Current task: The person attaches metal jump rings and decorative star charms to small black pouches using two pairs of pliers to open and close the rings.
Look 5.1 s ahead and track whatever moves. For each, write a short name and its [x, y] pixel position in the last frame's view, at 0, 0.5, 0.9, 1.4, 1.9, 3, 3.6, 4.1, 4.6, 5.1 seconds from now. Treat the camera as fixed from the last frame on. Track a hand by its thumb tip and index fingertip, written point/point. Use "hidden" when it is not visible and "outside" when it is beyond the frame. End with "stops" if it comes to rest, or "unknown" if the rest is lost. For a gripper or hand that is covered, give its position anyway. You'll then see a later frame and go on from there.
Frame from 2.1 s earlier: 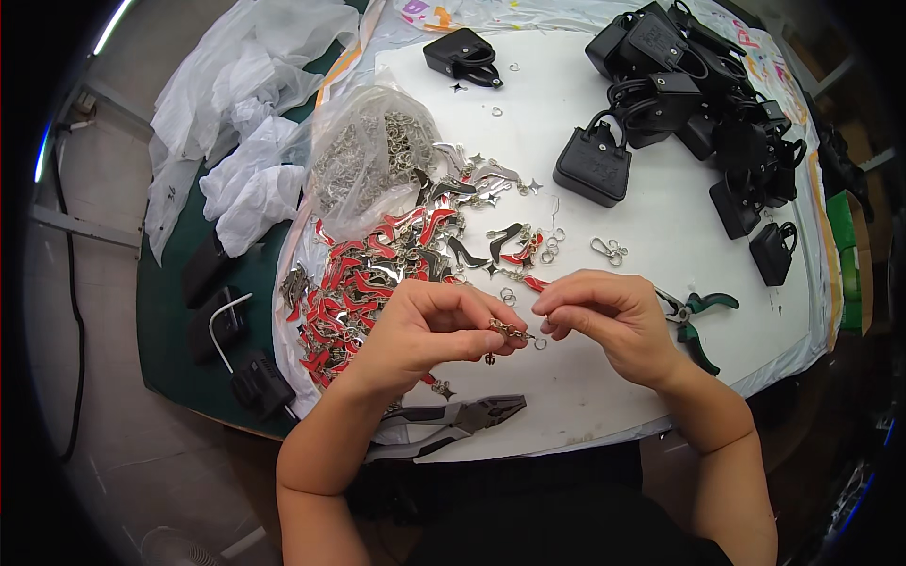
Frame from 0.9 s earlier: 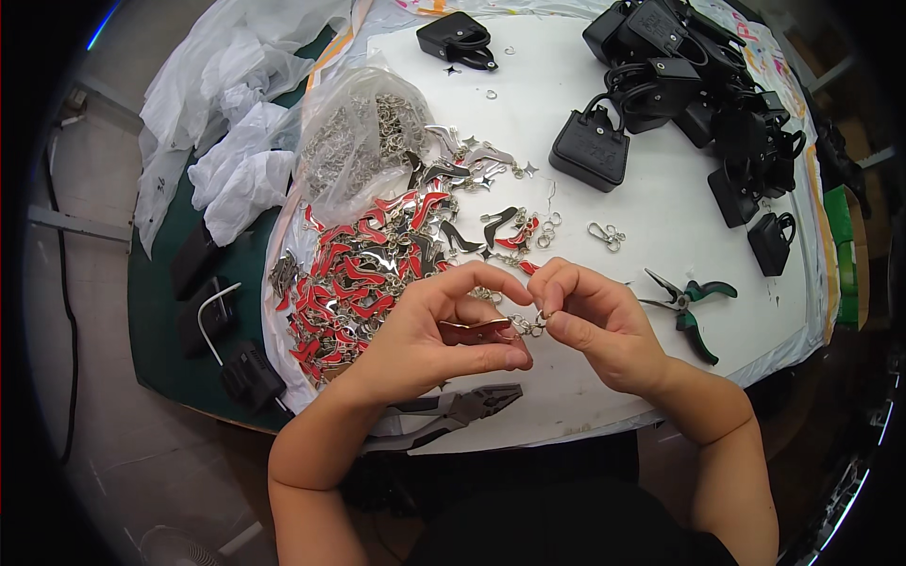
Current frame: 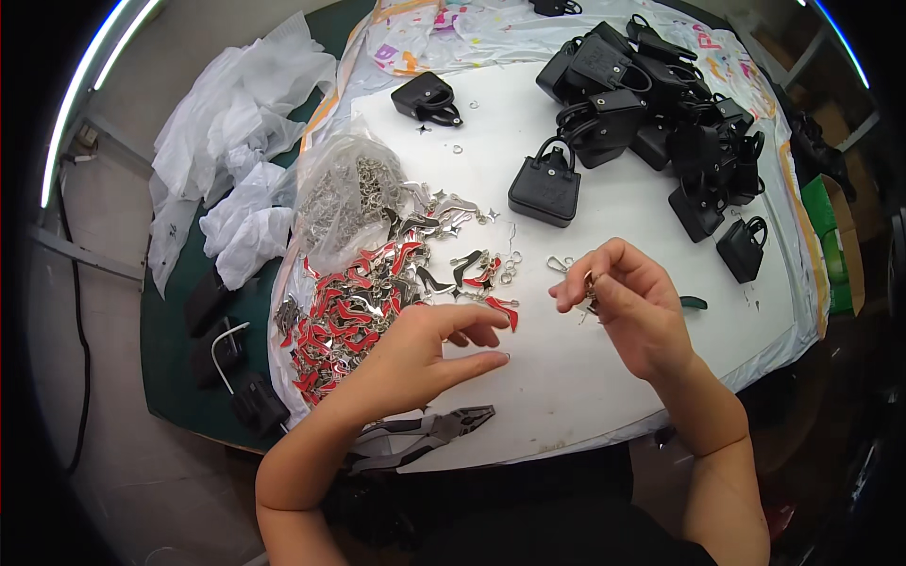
gray-handled combination pliers: [433, 430] [433, 430] [433, 430] [433, 430] [427, 427] [434, 456] [427, 453] [418, 456] [408, 458] [409, 460]
green-handled needle-nose pliers: [689, 304] [689, 304] [689, 304] [689, 304] [689, 304] [689, 304] [689, 304] [648, 367] [589, 450] [591, 447]
black mini handbag pouch: [545, 191] [533, 214] [517, 311] [512, 340] [512, 386] [525, 455] [534, 447] [520, 459] [508, 465] [511, 468]
red high-heel and star charm: [587, 297] [611, 275] hidden hidden hidden hidden [538, 413] [521, 426] [513, 438] [510, 431]
small silver jump ring: [589, 280] [600, 238] [562, 312] [552, 310] hidden [521, 443] [521, 444] [508, 454] [498, 459] [497, 457]
left hand: [501, 362]/[504, 330] [558, 242]/[524, 168] [543, 358]/[508, 233] [513, 361]/[461, 338] [420, 454]/[394, 444] [382, 488]/[359, 471] [378, 475]/[353, 456] [413, 490]/[362, 430] [409, 493]/[354, 431] [408, 480]/[342, 429]
right hand: [596, 282]/[594, 283] [606, 242]/[601, 237] [567, 319]/[569, 310] [559, 310]/[562, 304] [549, 364]/[549, 360] [523, 442]/[531, 435] [612, 368]/[630, 308] [653, 400]/[657, 347] [604, 470]/[611, 408] [606, 475]/[608, 414]

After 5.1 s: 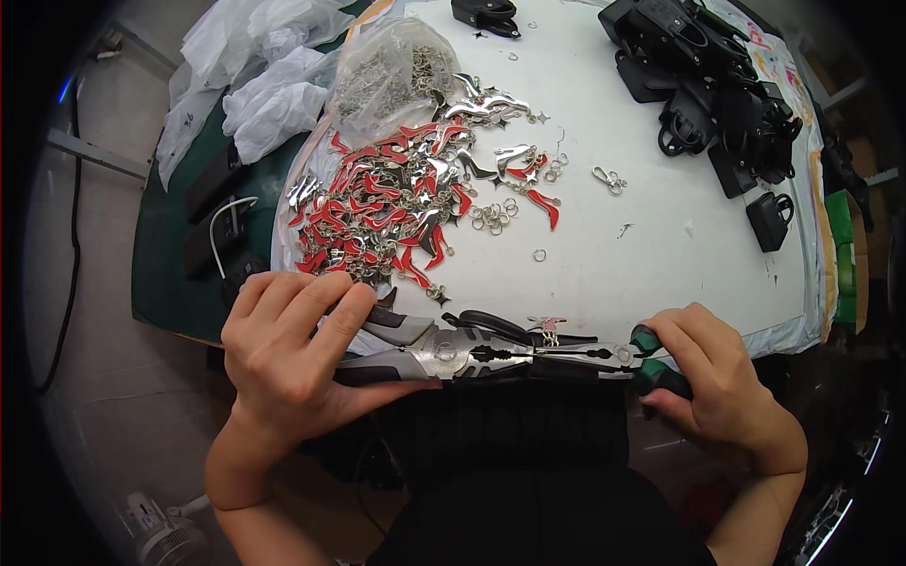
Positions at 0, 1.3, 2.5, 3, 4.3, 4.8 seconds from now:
gray-handled combination pliers: [428, 350] [453, 350] [461, 345] stops
green-handled needle-nose pliers: [631, 358] [656, 341] [695, 205] stops
black mini handbag pouch: [555, 361] [568, 351] [545, 305] stops
red high-heel and star charm: [548, 327] [582, 333] [584, 296] stops
red high-heel and star charm: hidden hidden hidden [436, 214] [500, 193] [513, 201]
small silver jump ring: [539, 255] [539, 255] [545, 237] [564, 200] [559, 187] [549, 207]
left hand: [419, 377]/[357, 295] [459, 373]/[430, 314] [478, 260]/[449, 222] [427, 224]/[429, 204] [487, 197]/[501, 179] [501, 211]/[511, 189]
right hand: [634, 402]/[650, 326] [658, 381]/[673, 301] [548, 245]/[549, 234] [562, 210]/[555, 207] [563, 211]/[551, 203] [559, 231]/[547, 221]

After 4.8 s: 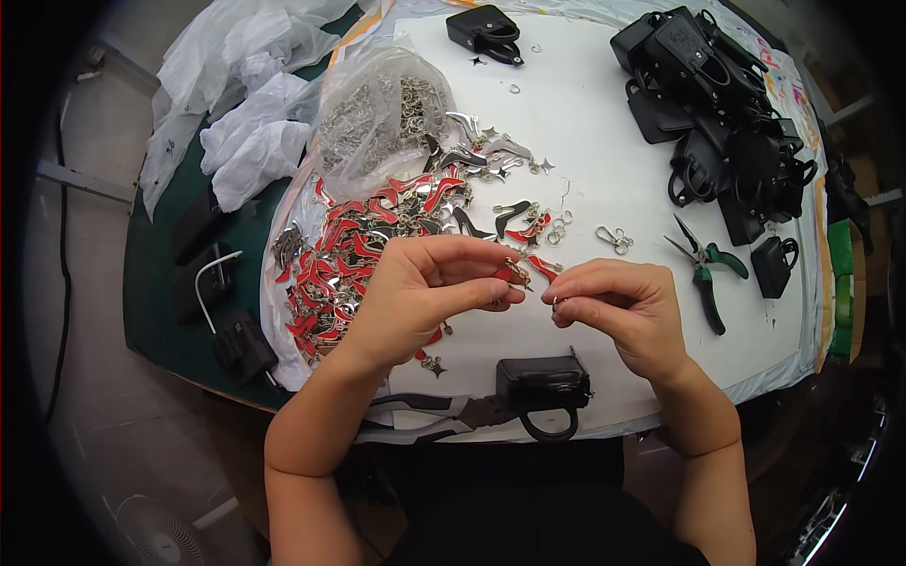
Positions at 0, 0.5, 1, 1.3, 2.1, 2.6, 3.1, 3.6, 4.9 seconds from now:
red high-heel and star charm: [582, 372] [582, 372] [582, 372] [582, 372] [582, 372] [582, 372] [538, 436] hidden hidden
red high-heel and star charm: [514, 275] [523, 287] [523, 297] [528, 319] [528, 310] [551, 285] hidden hidden hidden
small silver jump ring: [553, 301] [537, 309] [547, 308] [540, 324] [549, 300] [578, 272] [590, 368] [587, 379] [576, 348]
left hand: [500, 288]/[511, 257] [512, 300]/[524, 269] [515, 311]/[529, 285] [514, 330]/[531, 312] [527, 336]/[534, 320] [494, 337]/[496, 273] [555, 426]/[534, 401] [561, 359]/[566, 328] [560, 374]/[561, 347]
right hand: [561, 309]/[549, 298] [543, 315]/[543, 312] [555, 306]/[556, 305] [546, 329]/[548, 327] [557, 308]/[558, 299] [592, 264]/[587, 271] [589, 387]/[595, 378] [590, 382]/[597, 374] [570, 361]/[579, 343]

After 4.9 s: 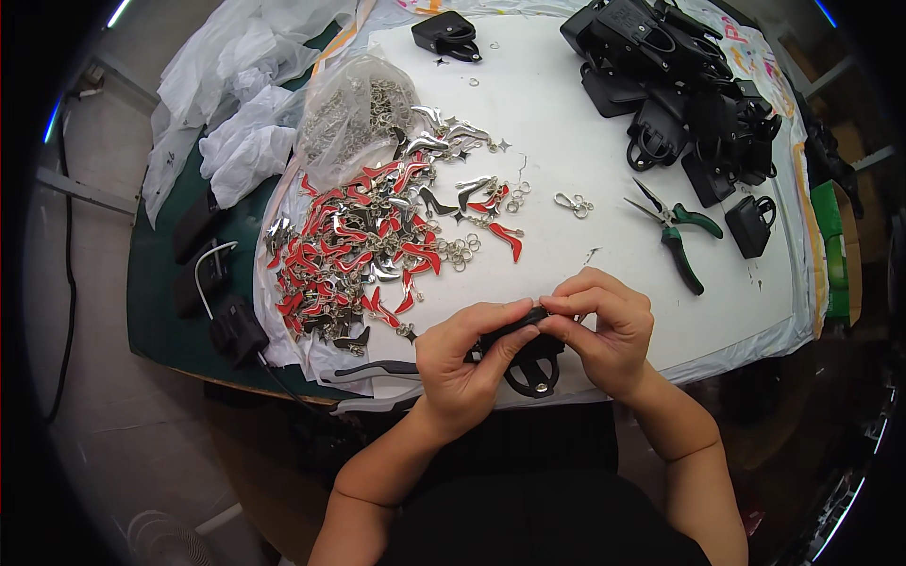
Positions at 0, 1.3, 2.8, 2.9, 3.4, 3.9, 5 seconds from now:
gray-handled combination pliers: [401, 385] [427, 378] [415, 375] [376, 368] [356, 330] [390, 383] [398, 385]
green-handled needle-nose pliers: [670, 221] [670, 221] [670, 221] [673, 221] [644, 245] [605, 373] [605, 384]
black mini handbag pouch: [521, 337] [532, 340] [509, 335] [473, 328] [430, 295] [483, 335] [480, 344]
red high-heel and star charm: hidden hidden [541, 356] [499, 347] [446, 291] [518, 355] [519, 357]
small silver jump ring: [539, 304] [563, 354] hidden hidden hidden [499, 382] [508, 384]
left hand: [526, 332]/[523, 302] [419, 404]/[399, 387] [399, 396]/[378, 370] [367, 394]/[355, 356] [366, 351]/[366, 311] [381, 397]/[370, 360] [374, 399]/[376, 350]
right hand: [537, 320]/[542, 300] [575, 380]/[574, 364] [682, 285]/[712, 227] [666, 270]/[703, 209] [636, 271]/[654, 252] [612, 404]/[630, 330] [603, 418]/[622, 350]

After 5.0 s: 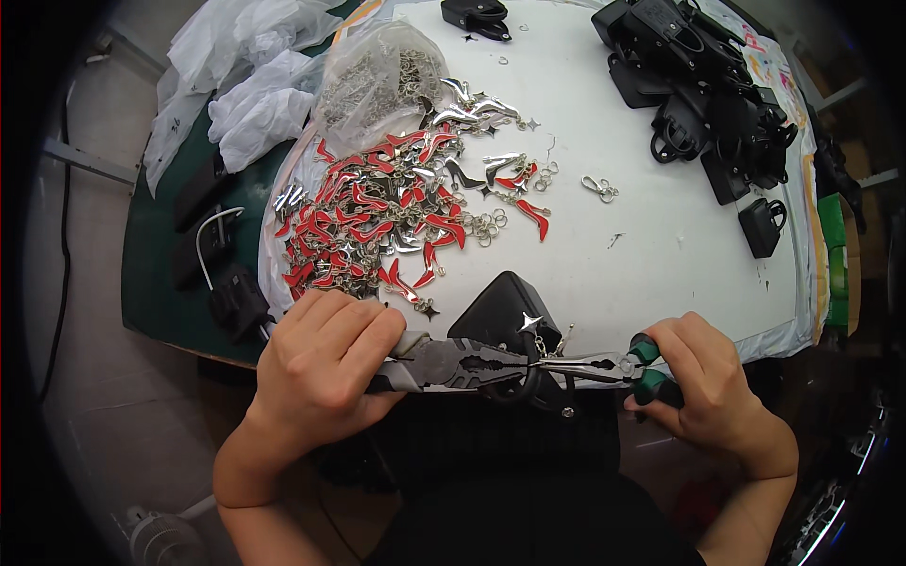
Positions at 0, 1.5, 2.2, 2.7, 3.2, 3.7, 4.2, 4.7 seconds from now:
gray-handled combination pliers: [418, 364] [421, 338] stops
green-handled needle-nose pliers: [633, 368] [659, 372] [681, 248] stops
black mini handbag pouch: [505, 323] [524, 355] [554, 403] [544, 392] [528, 332] [509, 358] [265, 473] hidden
red high-heel and star charm: hidden hidden [487, 435] [471, 418] [448, 360] [454, 366] hidden hidden
red high-heel and star charm: [548, 337] [572, 355] [608, 405] [603, 369] [598, 334] [580, 362] hidden hidden
left hand: [388, 379]/[399, 324] [509, 395]/[529, 294] [515, 466]/[552, 299] [501, 455]/[518, 307] [447, 372]/[444, 348] [473, 410]/[457, 344] [274, 505]/[267, 453] [484, 321]/[490, 268]
right hand: [623, 404]/[648, 335] [651, 415]/[667, 339] [575, 377]/[576, 318] [561, 370]/[538, 346] [572, 352]/[572, 323] [554, 375]/[549, 352] [583, 201]/[573, 191] [582, 160]/[578, 159]

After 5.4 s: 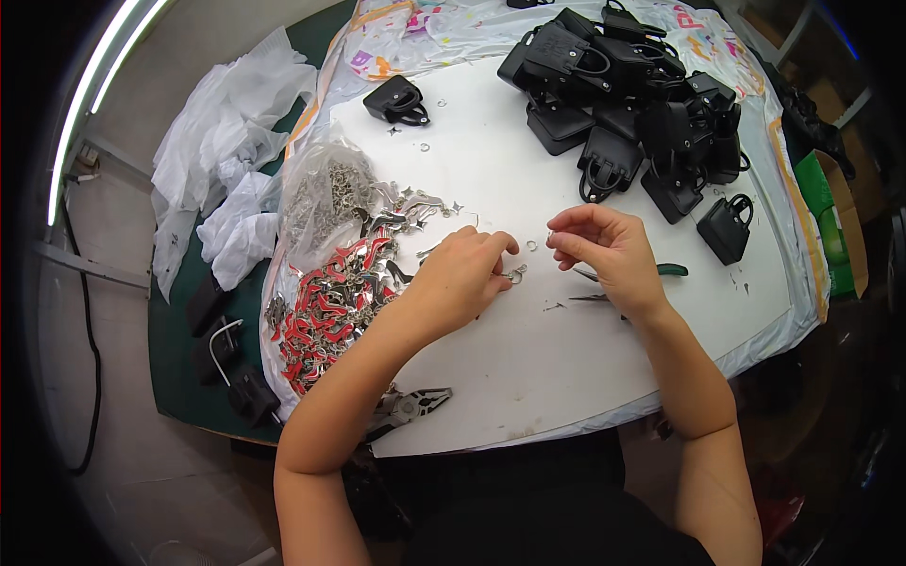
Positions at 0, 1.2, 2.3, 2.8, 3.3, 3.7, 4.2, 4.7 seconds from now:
gray-handled combination pliers: [394, 412] [394, 412] [394, 412] [394, 412] [394, 412] [396, 410] [386, 418] [408, 429]
black mini handbag pouch: [395, 100] [397, 101] [468, 337] [462, 328] [462, 343] [500, 351] [493, 400] [490, 419]
silver swivel clasp: [514, 275] hidden [567, 344] [563, 342] hidden hidden hidden hidden
small silver jump ring: [552, 236] [552, 239] [506, 354] [500, 342] [507, 327] hidden hidden hidden
left hand: [512, 287]/[504, 270] [406, 114]/[393, 100] [500, 380]/[484, 282] [485, 369]/[481, 289] [489, 380]/[452, 338] [393, 434]/[367, 421] [379, 444]/[355, 434] [368, 461]/[356, 438]
right hand: [557, 235]/[550, 229] [559, 247]/[563, 243] [517, 360]/[518, 350] [508, 343]/[505, 331] [510, 331]/[517, 324] [513, 350]/[515, 343] [502, 403]/[504, 397] [494, 420]/[498, 413]

